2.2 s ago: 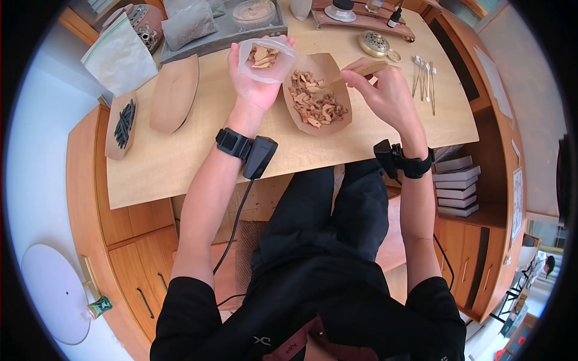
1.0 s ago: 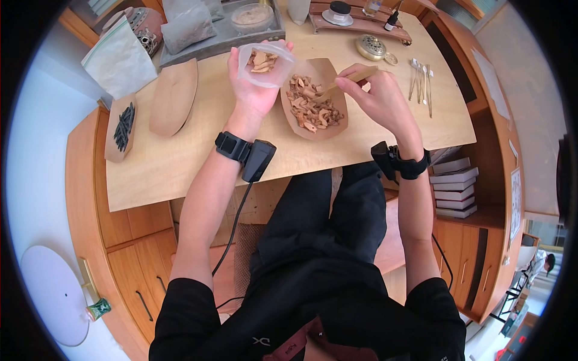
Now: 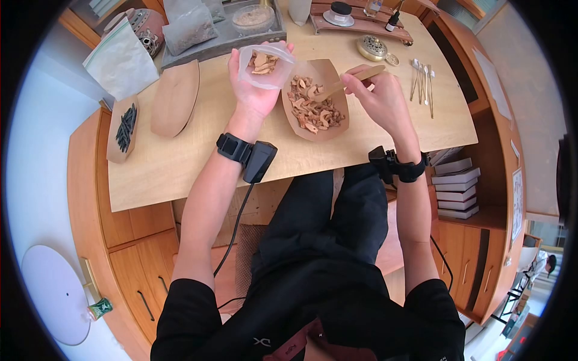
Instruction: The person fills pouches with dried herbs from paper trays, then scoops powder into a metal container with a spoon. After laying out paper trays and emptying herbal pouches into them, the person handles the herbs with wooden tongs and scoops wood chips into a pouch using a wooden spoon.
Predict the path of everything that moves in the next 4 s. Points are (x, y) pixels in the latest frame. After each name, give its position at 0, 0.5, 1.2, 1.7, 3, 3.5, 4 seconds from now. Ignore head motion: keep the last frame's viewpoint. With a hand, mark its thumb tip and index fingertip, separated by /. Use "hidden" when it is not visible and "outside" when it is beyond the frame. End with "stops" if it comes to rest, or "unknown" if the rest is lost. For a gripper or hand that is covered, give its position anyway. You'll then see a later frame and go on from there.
wooden tongs: (349, 81) (351, 79) (359, 78) (324, 68) (358, 93) (349, 94) (345, 97)
right hand: (344, 77)/(348, 77) (347, 76)/(350, 76) (354, 75)/(355, 76) (320, 71)/(321, 62) (352, 89)/(356, 90) (343, 91)/(345, 91) (338, 98)/(342, 97)

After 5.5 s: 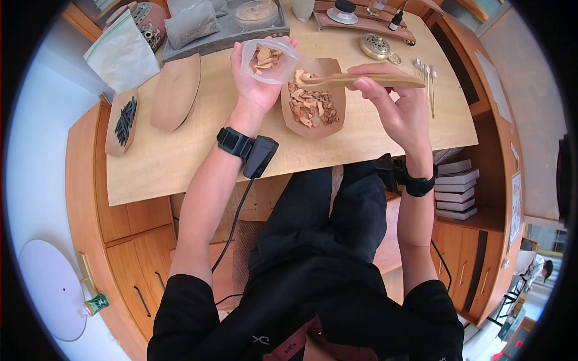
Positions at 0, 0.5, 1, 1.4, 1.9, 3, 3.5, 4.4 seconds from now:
wooden tongs: (359, 80) (349, 66) (339, 91) (335, 93) (354, 79) (337, 73) (340, 75) (332, 89)
right hand: (354, 79)/(353, 74) (339, 69)/(337, 60) (335, 96)/(337, 90) (331, 96)/(334, 92) (348, 80)/(348, 76) (333, 66)/(340, 75) (336, 68)/(338, 69) (327, 91)/(330, 85)

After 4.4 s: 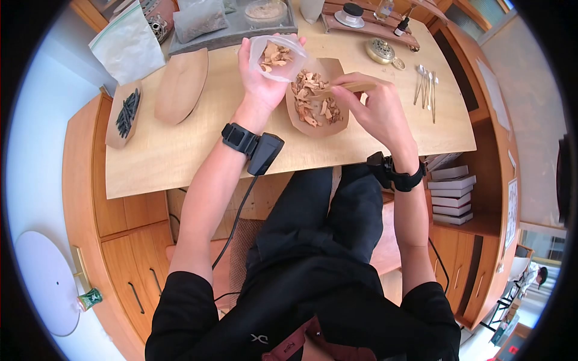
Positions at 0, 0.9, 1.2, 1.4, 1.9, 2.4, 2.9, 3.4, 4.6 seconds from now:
wooden tongs: (341, 89) (351, 88) (348, 89) (349, 88) (334, 102) (336, 99) (359, 90) (354, 76) (341, 102)
right hand: (336, 92)/(339, 85) (348, 88)/(350, 86) (345, 91)/(347, 89) (345, 90)/(345, 85) (328, 107)/(329, 97) (334, 105)/(338, 96) (353, 93)/(353, 86) (349, 79)/(346, 66) (328, 107)/(333, 102)

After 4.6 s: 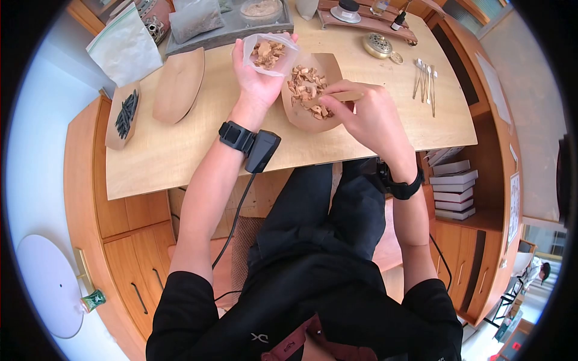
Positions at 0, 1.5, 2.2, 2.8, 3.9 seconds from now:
wooden tongs: (337, 97) (366, 81) (322, 81) (346, 75) (353, 79)
right hand: (324, 101)/(329, 96) (360, 81)/(360, 73) (318, 86)/(318, 77) (342, 73)/(344, 70) (351, 82)/(350, 80)

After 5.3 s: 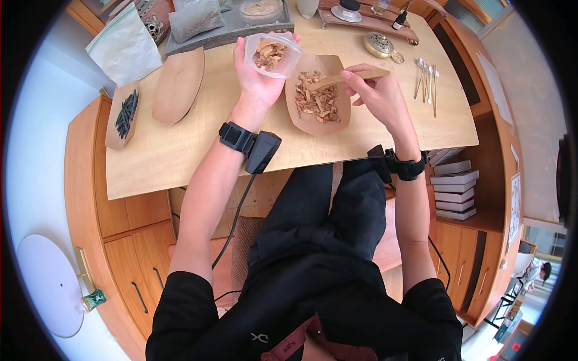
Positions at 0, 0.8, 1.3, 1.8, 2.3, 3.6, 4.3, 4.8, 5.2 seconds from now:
wooden tongs: (347, 77) (347, 80) (347, 89) (344, 78) (335, 82) (342, 78) (322, 70) (348, 91) (343, 90)
right hand: (346, 73)/(344, 77) (346, 85)/(343, 75) (345, 89)/(344, 84) (343, 79)/(344, 78) (332, 85)/(332, 80) (344, 80)/(338, 72) (323, 80)/(313, 60) (348, 92)/(343, 80) (344, 95)/(341, 86)

